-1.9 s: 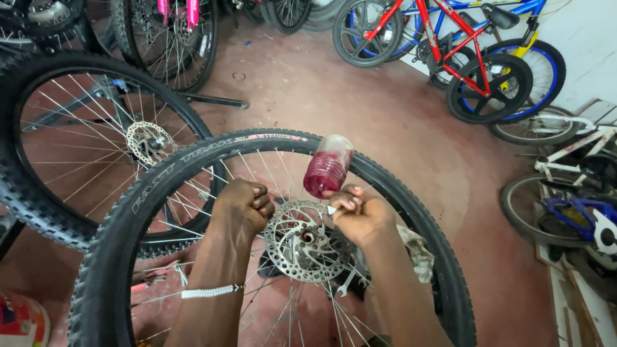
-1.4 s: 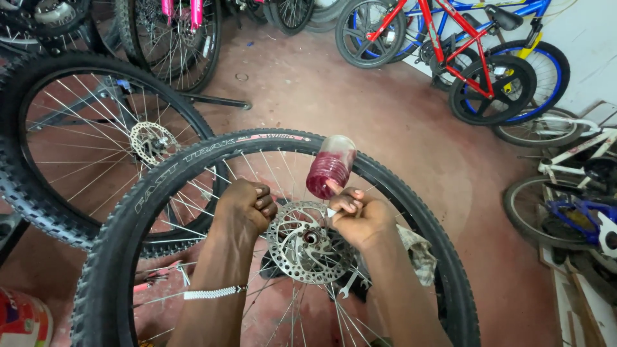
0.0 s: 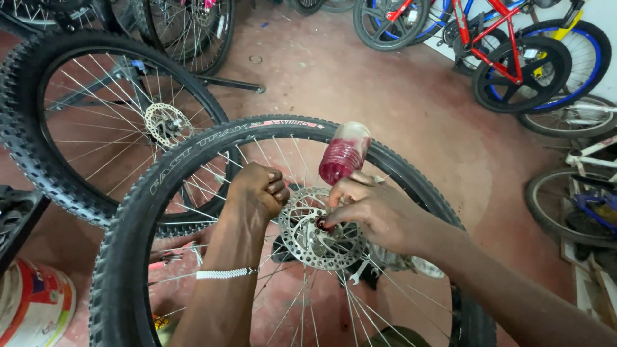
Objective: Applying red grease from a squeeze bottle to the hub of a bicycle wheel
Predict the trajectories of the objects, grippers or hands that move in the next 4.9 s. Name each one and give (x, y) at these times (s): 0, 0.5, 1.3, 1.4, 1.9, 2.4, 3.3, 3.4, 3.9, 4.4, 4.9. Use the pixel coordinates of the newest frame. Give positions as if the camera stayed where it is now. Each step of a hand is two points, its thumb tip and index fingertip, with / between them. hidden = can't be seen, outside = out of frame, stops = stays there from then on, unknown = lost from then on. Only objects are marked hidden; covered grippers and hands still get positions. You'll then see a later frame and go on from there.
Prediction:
right hand: (359, 209)/(330, 225) (356, 219)/(335, 219) (369, 221)/(354, 213) (377, 224)/(369, 217) (360, 227)/(323, 221) (378, 216)/(362, 203) (354, 243)/(342, 204) (355, 238)/(349, 203) (326, 221)/(354, 161) (331, 218)/(347, 165) (331, 219)/(378, 178)

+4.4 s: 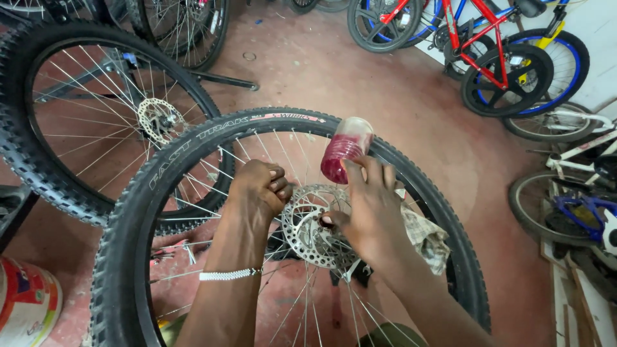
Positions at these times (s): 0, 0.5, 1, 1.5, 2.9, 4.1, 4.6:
left hand: (273, 166)/(264, 169) (276, 165)/(264, 170) (275, 165)/(263, 169) (271, 165)/(263, 168) (268, 173)/(264, 167) (268, 171)/(270, 164) (270, 165)/(281, 162)
right hand: (327, 216)/(344, 164) (328, 217)/(373, 177) (362, 220)/(385, 182) (361, 172)/(355, 168) (347, 228)/(340, 201) (350, 226)/(340, 204) (395, 184)/(342, 188)

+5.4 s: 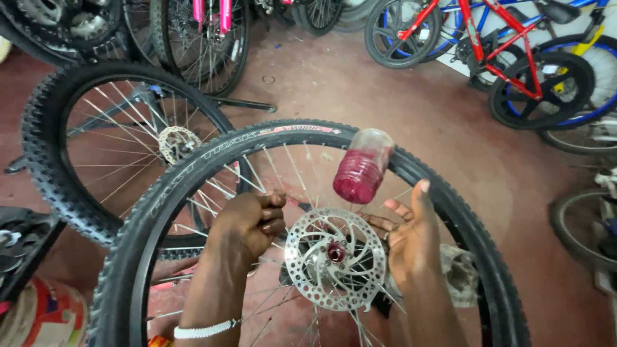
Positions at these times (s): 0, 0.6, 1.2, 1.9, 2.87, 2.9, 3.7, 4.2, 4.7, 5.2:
small steel ball bearings: (280, 195) (279, 184) (285, 189) (266, 193) hidden hidden (264, 187) hidden hidden hidden
left hand: (270, 196)/(278, 193) (283, 172)/(298, 132) (299, 181)/(310, 126) (274, 181)/(283, 146) (281, 188)/(291, 160) (284, 188)/(294, 160) (261, 158)/(282, 143) (264, 180)/(275, 159) (265, 175)/(280, 165) (285, 172)/(304, 156)
right hand: (429, 182)/(401, 196) (423, 189)/(397, 191) (423, 190)/(394, 194) (425, 192)/(401, 193) (437, 192)/(414, 187) (438, 192)/(415, 186) (442, 188)/(418, 180) stops

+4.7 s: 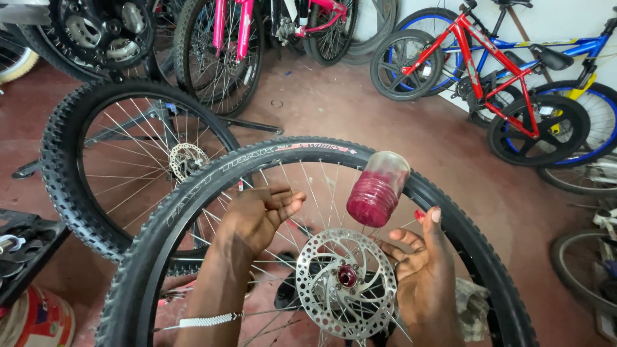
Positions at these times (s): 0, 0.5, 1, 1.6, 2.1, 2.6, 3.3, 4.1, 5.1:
left hand: (272, 198)/(286, 188) (292, 196)/(311, 181) (281, 197)/(295, 175) (266, 195)/(274, 172) (254, 180)/(267, 160) (306, 193)/(316, 197) (294, 177)/(319, 174) (276, 174)/(328, 172) (271, 173)/(322, 170)
right hand: (441, 221)/(417, 211) (442, 220)/(415, 210) (446, 217)/(418, 211) (451, 216)/(421, 207) (452, 215)/(416, 207) (443, 216)/(409, 210) (439, 211)/(401, 213) (410, 234)/(386, 218) (327, 240)/(306, 211)

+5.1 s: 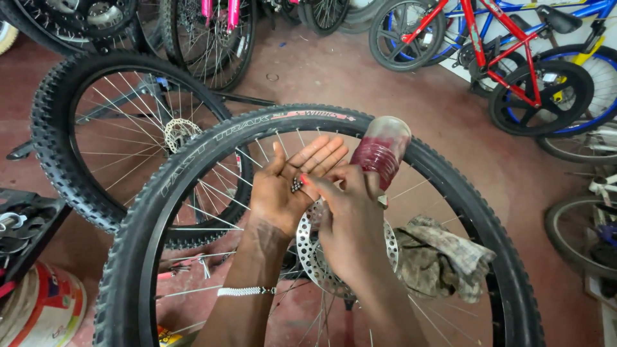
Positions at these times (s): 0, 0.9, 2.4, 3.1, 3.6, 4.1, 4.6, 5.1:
left hand: (269, 141)/(322, 137) (271, 146)/(323, 144) (283, 150)/(326, 148) (281, 150)/(325, 148) (284, 151)/(326, 150) stops
right hand: (328, 208)/(307, 179) (299, 199)/(301, 187) (382, 263)/(362, 241) (335, 272)/(349, 246) (315, 265)/(339, 251) (355, 255)/(360, 225) (394, 201)/(374, 185) (380, 197)/(372, 182)

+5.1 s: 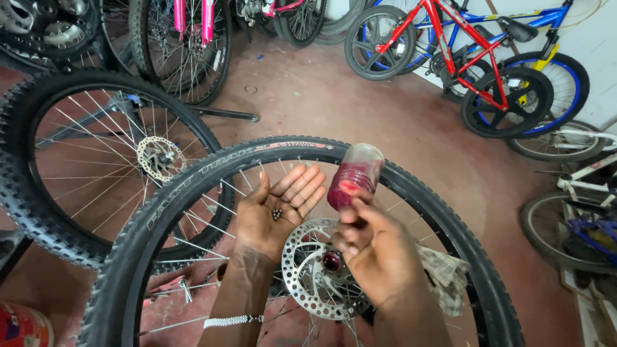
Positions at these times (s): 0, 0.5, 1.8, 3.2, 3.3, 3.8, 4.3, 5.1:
left hand: (262, 174)/(303, 168) (258, 174)/(302, 167) (260, 176)/(303, 171) (260, 176)/(303, 171) (260, 176)/(303, 171) (261, 177)/(303, 172) (240, 175)/(304, 174) (240, 175)/(302, 174)
right hand: (357, 212)/(349, 197) (305, 241)/(279, 208) (365, 300)/(334, 259) (385, 196)/(372, 209) (378, 193)/(356, 202) (362, 195)/(347, 195) (306, 241)/(279, 214) (347, 224)/(342, 208)

